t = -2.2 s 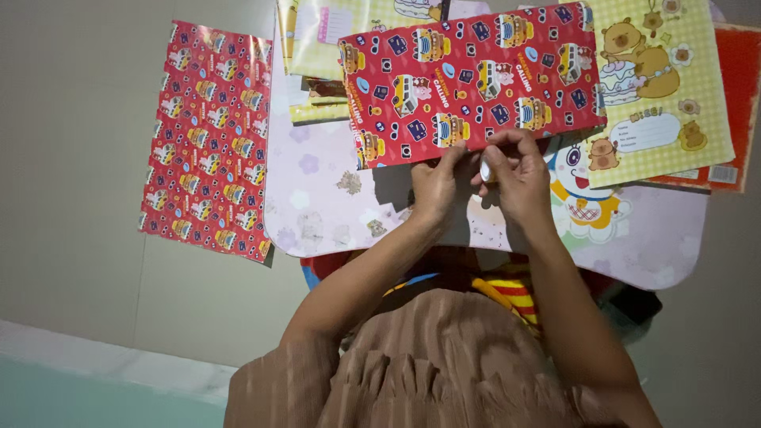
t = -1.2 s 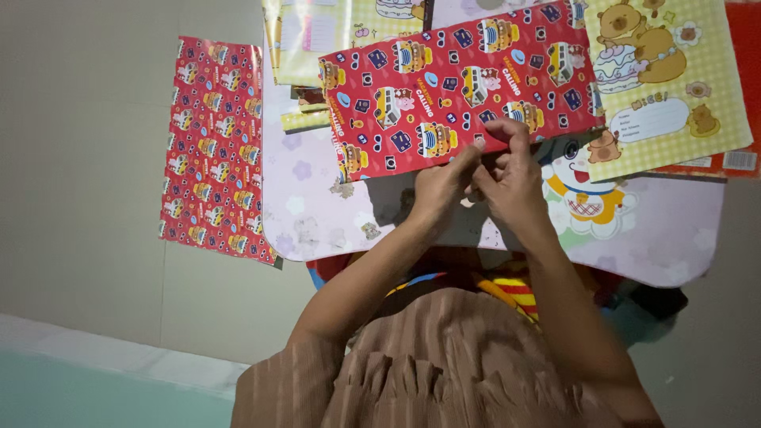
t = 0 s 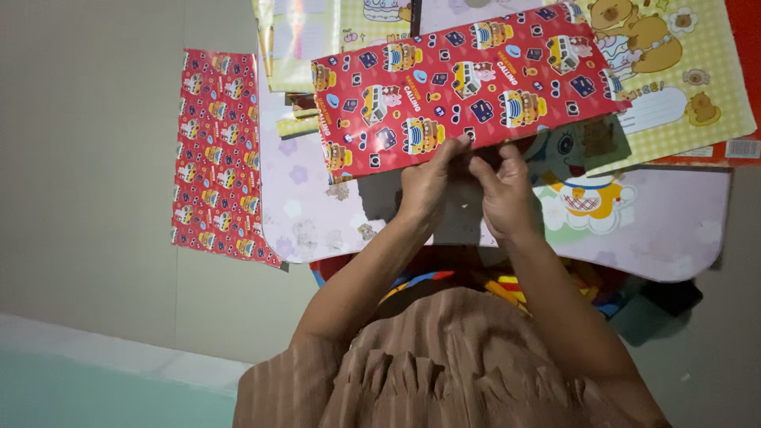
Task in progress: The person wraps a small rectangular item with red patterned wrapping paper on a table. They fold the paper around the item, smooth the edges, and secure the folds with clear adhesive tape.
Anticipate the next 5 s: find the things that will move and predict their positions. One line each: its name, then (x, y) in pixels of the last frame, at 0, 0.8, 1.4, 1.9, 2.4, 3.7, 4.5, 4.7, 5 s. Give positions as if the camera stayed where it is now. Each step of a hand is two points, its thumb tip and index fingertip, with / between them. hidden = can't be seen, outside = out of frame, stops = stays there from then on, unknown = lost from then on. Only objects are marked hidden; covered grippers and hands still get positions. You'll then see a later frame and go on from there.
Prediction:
red patterned paper package: (467, 90) (477, 89) (519, 88) (446, 95) (456, 88) (488, 111) (497, 109) (498, 105) (497, 90)
roll of clear tape: hidden hidden hidden (499, 188) (499, 178) (620, 101) (629, 111) (621, 110) (621, 110)
left hand: (459, 141)/(463, 140) (456, 145)/(458, 140) (472, 162)/(468, 147) (446, 154)/(451, 159) (445, 148)/(441, 149) (430, 114)/(420, 79) (449, 169)/(444, 134) (447, 225)/(455, 189) (441, 200)/(456, 167)
right hand: (472, 161)/(478, 140) (473, 157)/(470, 146) (495, 156)/(493, 147) (476, 211)/(476, 197) (496, 175)/(496, 172) (586, 116)/(636, 54) (602, 134)/(640, 99) (555, 182)/(573, 160) (488, 218)/(492, 184)

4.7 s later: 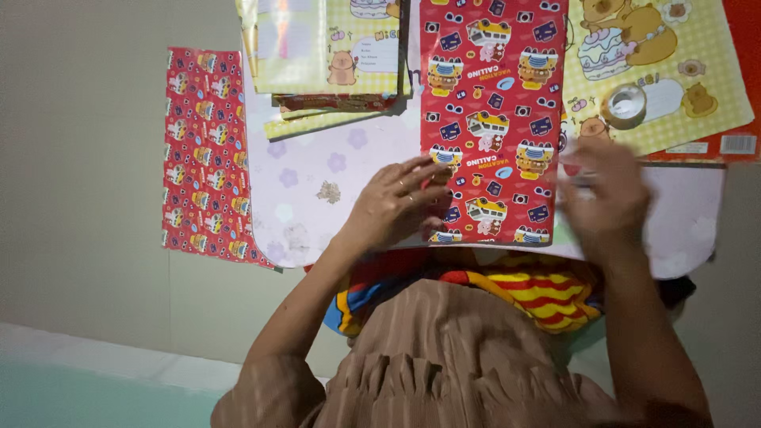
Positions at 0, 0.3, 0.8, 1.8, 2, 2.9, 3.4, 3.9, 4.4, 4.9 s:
red patterned paper package: (490, 101) (489, 85) (471, 70) (478, 68) (477, 65) (471, 64) (473, 59) (466, 59) (472, 62) (471, 63)
left hand: (441, 224)/(448, 188) (434, 198)/(449, 165) (438, 200)/(441, 170) (415, 177)/(402, 137) (419, 191)/(403, 139) (438, 190)/(409, 145) (429, 195)/(406, 153) (432, 188)/(417, 165) (435, 194)/(425, 172) (424, 196)/(420, 175)
right hand: (549, 179)/(567, 156) (482, 217)/(485, 182) (466, 199)/(465, 176) (474, 199)/(496, 157) (462, 211)/(476, 163) (452, 214)/(447, 175) (448, 192)/(450, 159) (445, 194)/(443, 158) (475, 194)/(463, 167) (472, 196)/(458, 179)

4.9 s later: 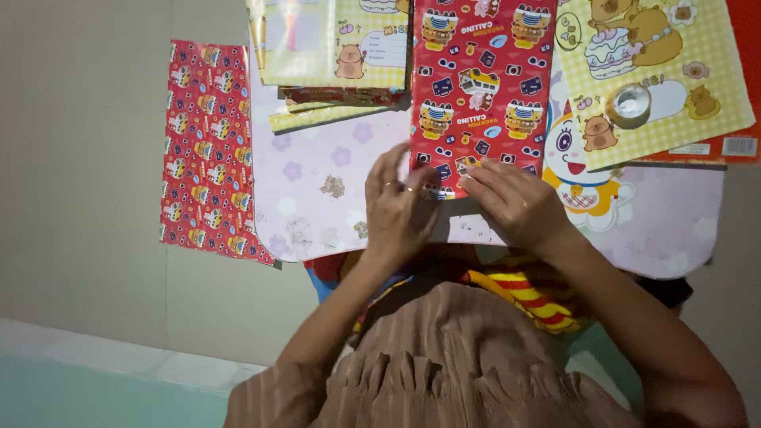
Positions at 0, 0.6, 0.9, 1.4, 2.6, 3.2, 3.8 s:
left hand: (431, 195)/(429, 174) (418, 201)/(435, 186) (412, 206)/(425, 188) (406, 208)/(429, 187) (413, 179)/(421, 169) (423, 173)/(421, 165) (443, 175)/(441, 162)
right hand: (480, 195)/(467, 178) (475, 196)/(472, 179) (514, 202)/(510, 185) (529, 203)/(524, 195) (531, 191)/(538, 185) (525, 180)/(528, 169) (496, 186)/(507, 169)

